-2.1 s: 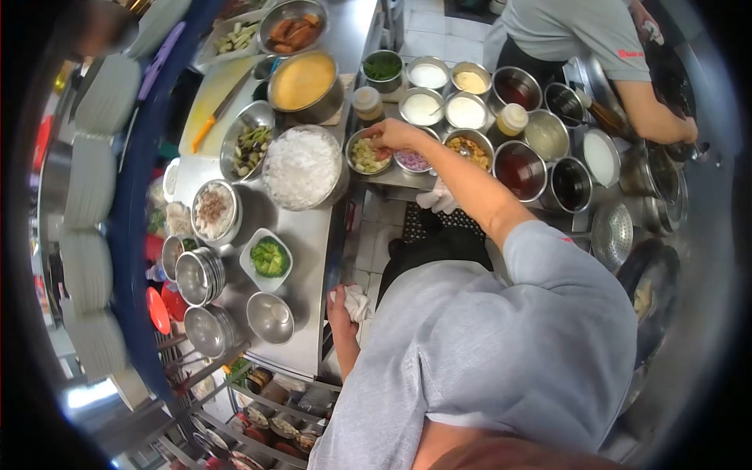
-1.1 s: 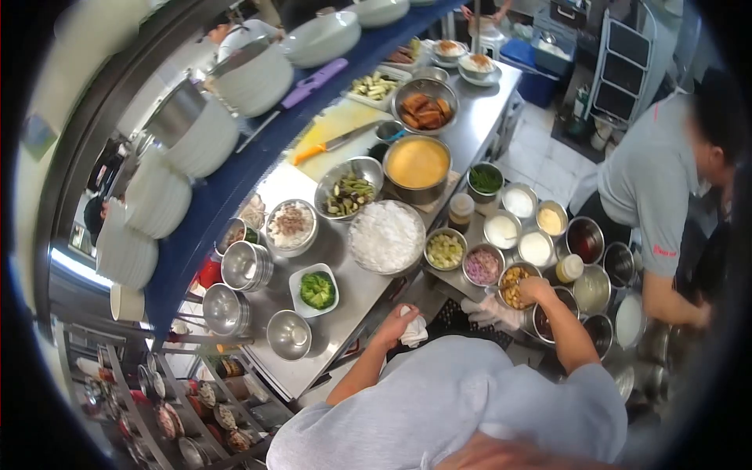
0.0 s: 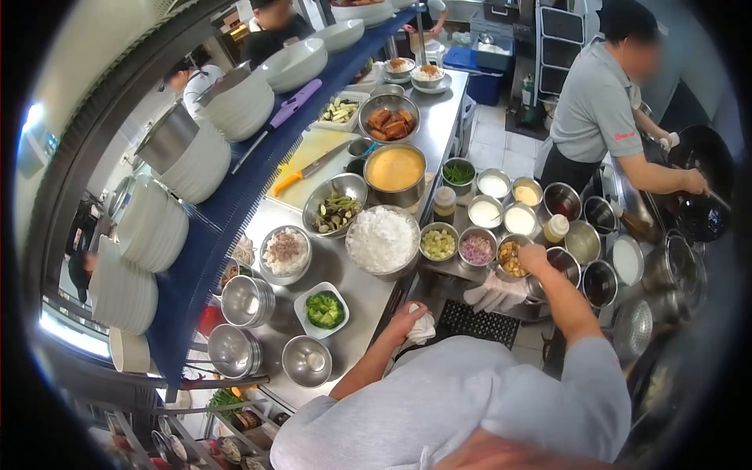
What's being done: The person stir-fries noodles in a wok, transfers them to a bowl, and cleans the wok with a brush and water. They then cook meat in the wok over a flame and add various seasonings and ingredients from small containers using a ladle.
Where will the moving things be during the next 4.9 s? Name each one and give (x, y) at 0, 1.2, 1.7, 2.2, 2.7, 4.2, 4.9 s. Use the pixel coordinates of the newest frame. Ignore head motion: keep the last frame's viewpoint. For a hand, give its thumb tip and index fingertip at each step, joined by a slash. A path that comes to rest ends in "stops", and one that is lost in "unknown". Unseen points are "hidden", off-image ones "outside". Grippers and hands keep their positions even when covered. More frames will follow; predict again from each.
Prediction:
white cloth: (421, 325) (441, 328) (512, 361) (574, 415) (579, 412) (616, 256) (615, 259)
long steel ladle: hidden (639, 419) (639, 419) (639, 419) (639, 419) (630, 290) (626, 307)
small metal spoon: (512, 258) (527, 258) (525, 273) stops
left hand: (424, 307)/(424, 308) (448, 315)/(450, 319) (523, 356)/(515, 367) (586, 407)/(579, 414) (590, 398)/(586, 403) (614, 263)/(616, 250) (615, 265)/(615, 250)

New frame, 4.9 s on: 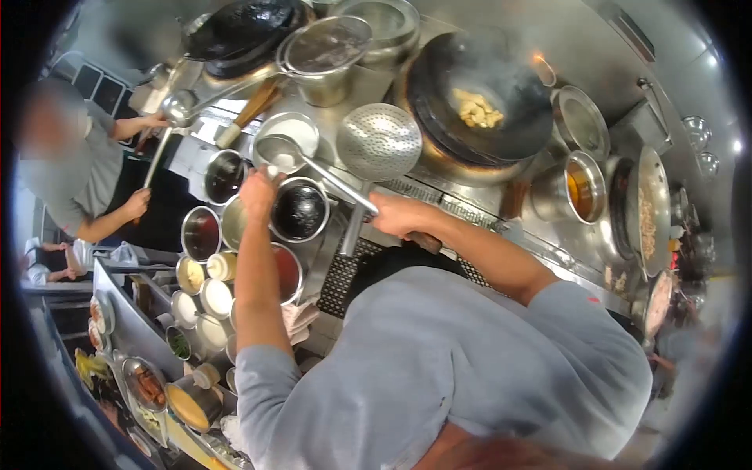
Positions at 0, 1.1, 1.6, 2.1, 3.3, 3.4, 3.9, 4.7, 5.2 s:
white cloth: (275, 173) (418, 237) (462, 152) (471, 176) (469, 152) (472, 149) (479, 160) (476, 193) (477, 158)
long steel ladle: (335, 183) (519, 137) (524, 162) (548, 129) (549, 175) (544, 182) (529, 164) (533, 153) (546, 183)
black wok: (482, 100) (482, 100) (483, 100) (489, 103) (493, 105) (495, 103) (507, 113) (503, 122) (502, 106)
yellow food pieces: (477, 109) (477, 109) (457, 119) (476, 119) (483, 107) (485, 107) (493, 109) (496, 78) (485, 105)
left hand: (282, 176)/(264, 169) (400, 225)/(423, 219) (469, 139)/(470, 144) (478, 170)/(477, 169) (460, 129)/(473, 141) (467, 126)/(477, 138) (478, 154)/(481, 155) (481, 183)/(479, 178) (482, 155)/(483, 153)
right hand: (381, 222)/(376, 213) (549, 196)/(536, 189) (542, 205)/(533, 196) (565, 197)/(558, 183) (560, 228)/(562, 215) (560, 232)/(560, 219) (550, 215)/(543, 203) (549, 196)/(550, 183) (569, 228)/(568, 213)

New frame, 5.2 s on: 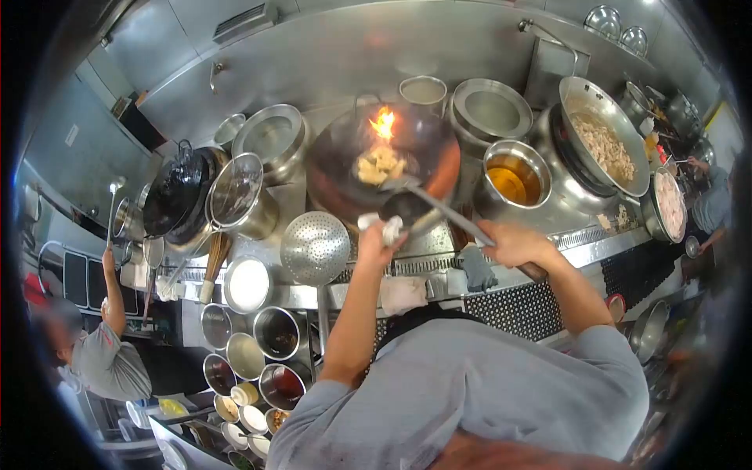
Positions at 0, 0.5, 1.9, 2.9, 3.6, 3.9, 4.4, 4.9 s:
white cloth: (383, 227) (390, 255) (375, 239) (379, 226) outside outside outside outside
long steel ladle: (450, 213) (433, 195) (412, 208) (396, 198) (411, 394) (409, 460) outside outside
black wok: (383, 164) (389, 181) (382, 168) (383, 158) (378, 164) stops
yellow food pieces: (380, 166) (371, 139) (372, 169) (349, 162) (336, 419) outside outside outside
left hand: (385, 222)/(387, 219) (388, 242)/(390, 239) (373, 232)/(376, 228) (375, 223)/(387, 222) (402, 465)/outside outside outside outside
right hand: (487, 245)/(485, 228) (471, 225)/(467, 212) (429, 217)/(421, 222) (434, 227)/(417, 222) (453, 363)/(436, 373) (442, 434)/(429, 438) outside outside

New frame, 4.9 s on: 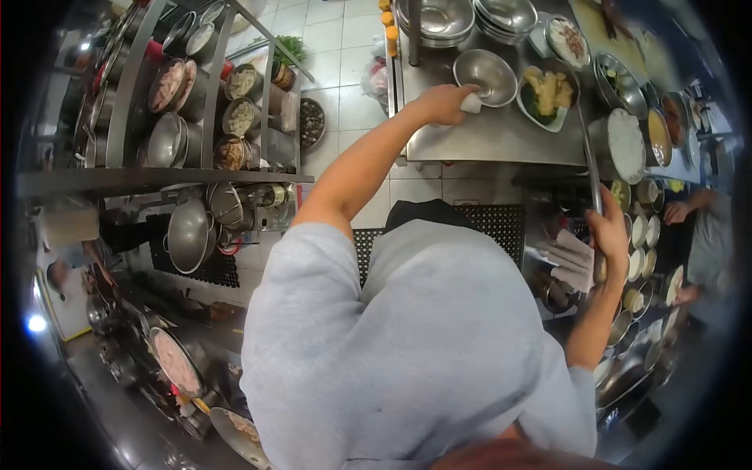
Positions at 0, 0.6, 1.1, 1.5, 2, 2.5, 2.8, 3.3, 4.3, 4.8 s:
white cloth: (470, 102) (458, 135) (498, 164) (579, 259) (502, 436) (498, 440) (509, 437) (509, 440) (527, 455) (518, 446)
long steel ladle: (590, 164) (578, 170) (580, 166) (538, 259) outside (371, 469) outside (475, 460) (504, 446) (508, 445)
bamboo wok brush: hidden hidden hidden hidden (426, 417) (426, 417) (426, 417) (426, 417) (482, 457) outside
left hand: (463, 114)/(477, 86) (469, 144)/(474, 116) (505, 145)/(514, 149) (585, 258)/(586, 260) (522, 436)/(499, 441) (496, 446)/(495, 442) (501, 441)/(502, 439) (514, 445)/(501, 446) (532, 456)/(521, 461) (517, 449)/(517, 444)
right hand: (591, 214)/(595, 182) (585, 218)/(594, 190) (577, 250)/(597, 217) (517, 307)/(519, 303) outside outside outside outside/(488, 467) (474, 467)/(470, 467) outside

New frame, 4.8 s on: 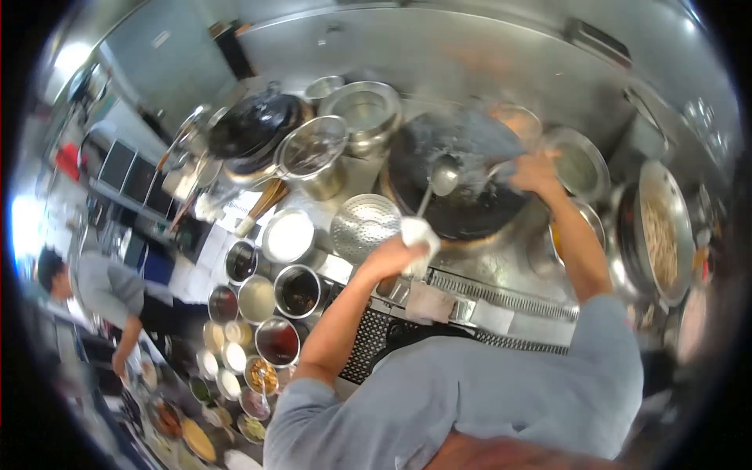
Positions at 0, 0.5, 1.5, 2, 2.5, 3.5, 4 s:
white cloth: (418, 242) (390, 292) (412, 260) (438, 240) (404, 268) (417, 221) (395, 185)
long steel ladle: (424, 206) (391, 231) (360, 257) stops
bamboo wok brush: (499, 173) (446, 164) (442, 191) (448, 189) (456, 190) (455, 223) (512, 308)
left hand: (422, 246)/(419, 241) (398, 307)/(385, 285) (395, 249)/(417, 243) (418, 219)/(437, 226) (382, 260)/(412, 246) (429, 223)/(433, 224) (406, 201)/(391, 192)
right hand: (511, 181)/(512, 166) (444, 175)/(450, 170) (459, 202)/(460, 194) (471, 202)/(464, 194) (478, 200)/(473, 185) (474, 229)/(469, 221) (505, 341)/(518, 326)

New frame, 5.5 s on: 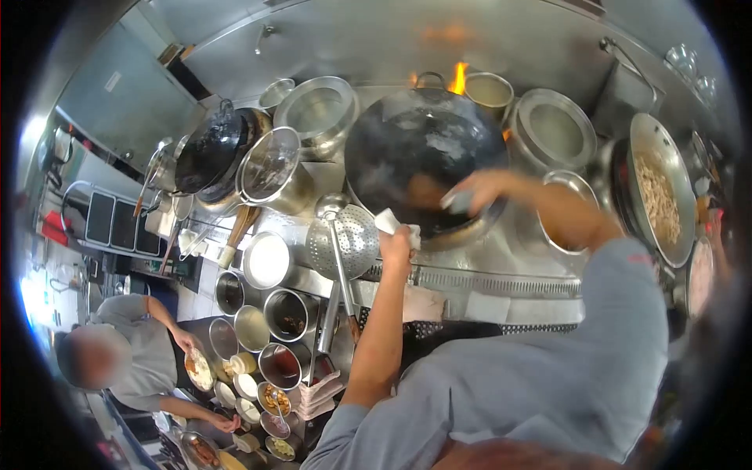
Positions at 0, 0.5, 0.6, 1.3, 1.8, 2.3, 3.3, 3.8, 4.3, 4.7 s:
white cloth: (397, 228) (389, 256) (374, 306) (372, 466) outside outside (382, 391) (335, 222) (338, 87) (358, 240)
long steel ladle: (341, 266) (341, 266) (341, 266) (341, 266) (341, 266) (365, 280) (609, 237) (491, 223) (494, 233) (469, 171)
bamboo wok brush: (444, 197) (460, 158) (487, 76) hidden hidden hidden (516, 281) stops
small steel bowl: hidden hidden hidden outside outside outside (395, 360) (375, 209) (381, 88) (360, 196)
sliced meat pieces: hidden hidden hidden outside outside outside (395, 348) (370, 198) (420, 173) (420, 173)
left hand: (408, 227)/(401, 220) (382, 255)/(388, 250) (359, 310)/(375, 291) outside/(355, 458) outside outside (375, 374)/(371, 368) (348, 222)/(337, 215) (371, 116)/(374, 102) (350, 220)/(335, 218)
right hand: (474, 204)/(454, 188) (476, 176)/(466, 157) (482, 118)/(487, 102) (471, 275)/(472, 260) (362, 334)/(373, 319) (366, 339)/(366, 336) (606, 301)/(603, 280) (502, 285)/(502, 270) (503, 306)/(512, 280) (485, 240)/(486, 217)

